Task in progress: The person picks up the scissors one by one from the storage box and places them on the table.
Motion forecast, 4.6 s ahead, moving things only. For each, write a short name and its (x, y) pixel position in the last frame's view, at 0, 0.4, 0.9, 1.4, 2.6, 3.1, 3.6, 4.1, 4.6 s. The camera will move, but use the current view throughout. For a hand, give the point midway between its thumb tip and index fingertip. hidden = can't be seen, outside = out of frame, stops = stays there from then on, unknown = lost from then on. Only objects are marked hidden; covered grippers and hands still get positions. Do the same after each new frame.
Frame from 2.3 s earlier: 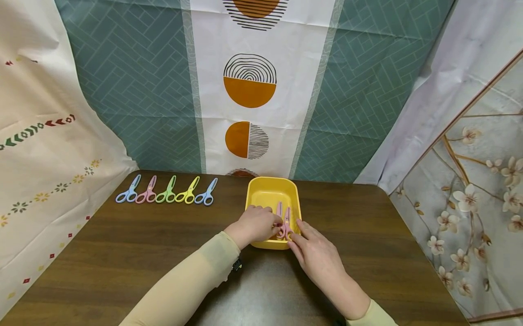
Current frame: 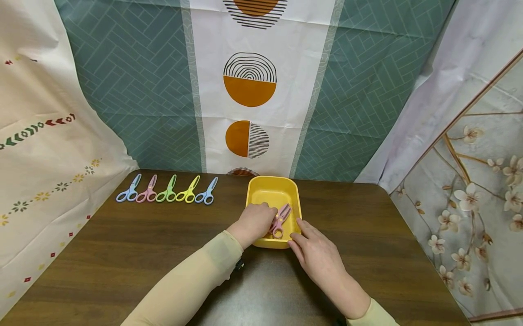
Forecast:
small pink scissors: (277, 217) (279, 215) (280, 213) (280, 212) (280, 209) (274, 206) (268, 205) (258, 207) (244, 206)
left hand: (271, 220) (275, 224) (274, 219) (273, 223) (275, 221) (274, 219) (266, 220) (254, 222) (241, 221)

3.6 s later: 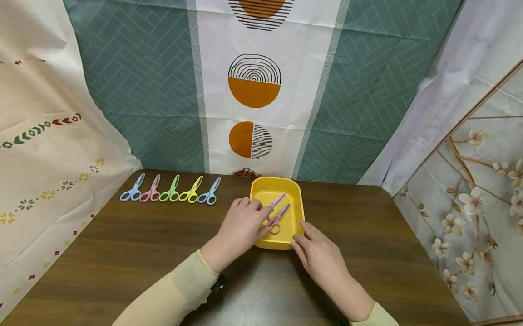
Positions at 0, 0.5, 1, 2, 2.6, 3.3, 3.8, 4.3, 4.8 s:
small pink scissors: (271, 206) (261, 208) (247, 207) (231, 206) (230, 212) (230, 214) (229, 214) (228, 218) (227, 219)
left hand: (269, 221) (257, 223) (244, 222) (230, 220) (230, 223) (229, 231) (229, 233) (229, 242) (230, 244)

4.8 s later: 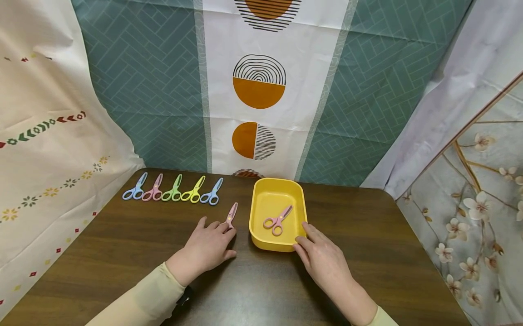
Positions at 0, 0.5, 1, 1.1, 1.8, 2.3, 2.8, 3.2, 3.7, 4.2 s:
small pink scissors: (230, 219) (230, 217) (231, 211) (232, 209) (231, 202) (229, 198) (227, 195) stops
left hand: (232, 244) (233, 241) (236, 234) (236, 231) (237, 220) (236, 216) (235, 213) (235, 211) stops

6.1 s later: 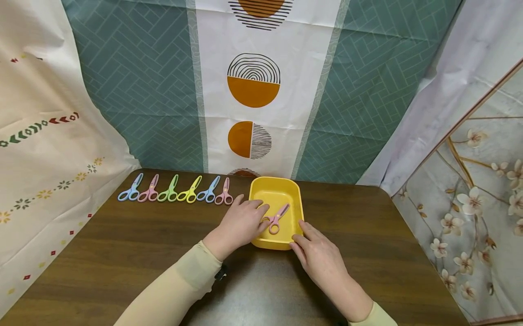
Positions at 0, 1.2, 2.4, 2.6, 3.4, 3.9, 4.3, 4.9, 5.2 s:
small pink scissors: (275, 219) (277, 218) (279, 215) (279, 214) (278, 211) (273, 206) (264, 206) (245, 207) (233, 211)
left hand: (266, 216) (273, 227) (274, 225) (277, 221) (275, 219) (268, 220) (258, 220) (238, 223) (228, 225)

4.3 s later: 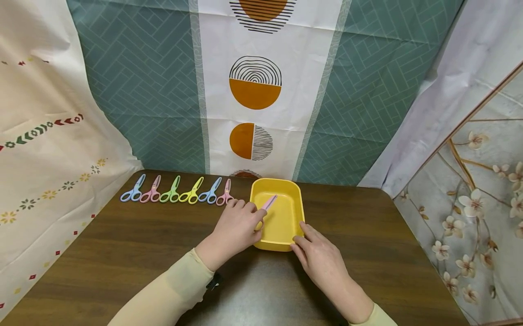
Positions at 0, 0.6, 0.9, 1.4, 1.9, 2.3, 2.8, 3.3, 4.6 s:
small pink scissors: (265, 207) (246, 208) (234, 212) (223, 220) (218, 226) (213, 228) (213, 230) (212, 231) (186, 227)
left hand: (259, 221) (240, 223) (229, 226) (219, 233) (213, 239) (211, 244) (213, 249) (213, 253) (191, 249)

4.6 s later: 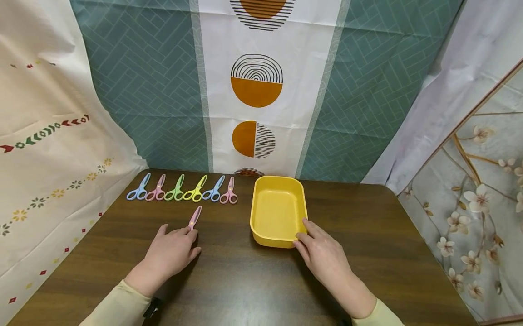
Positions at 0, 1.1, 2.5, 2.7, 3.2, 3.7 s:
small pink scissors: (190, 225) (155, 223) (124, 220) stops
left hand: (195, 246) (160, 241) (133, 235) stops

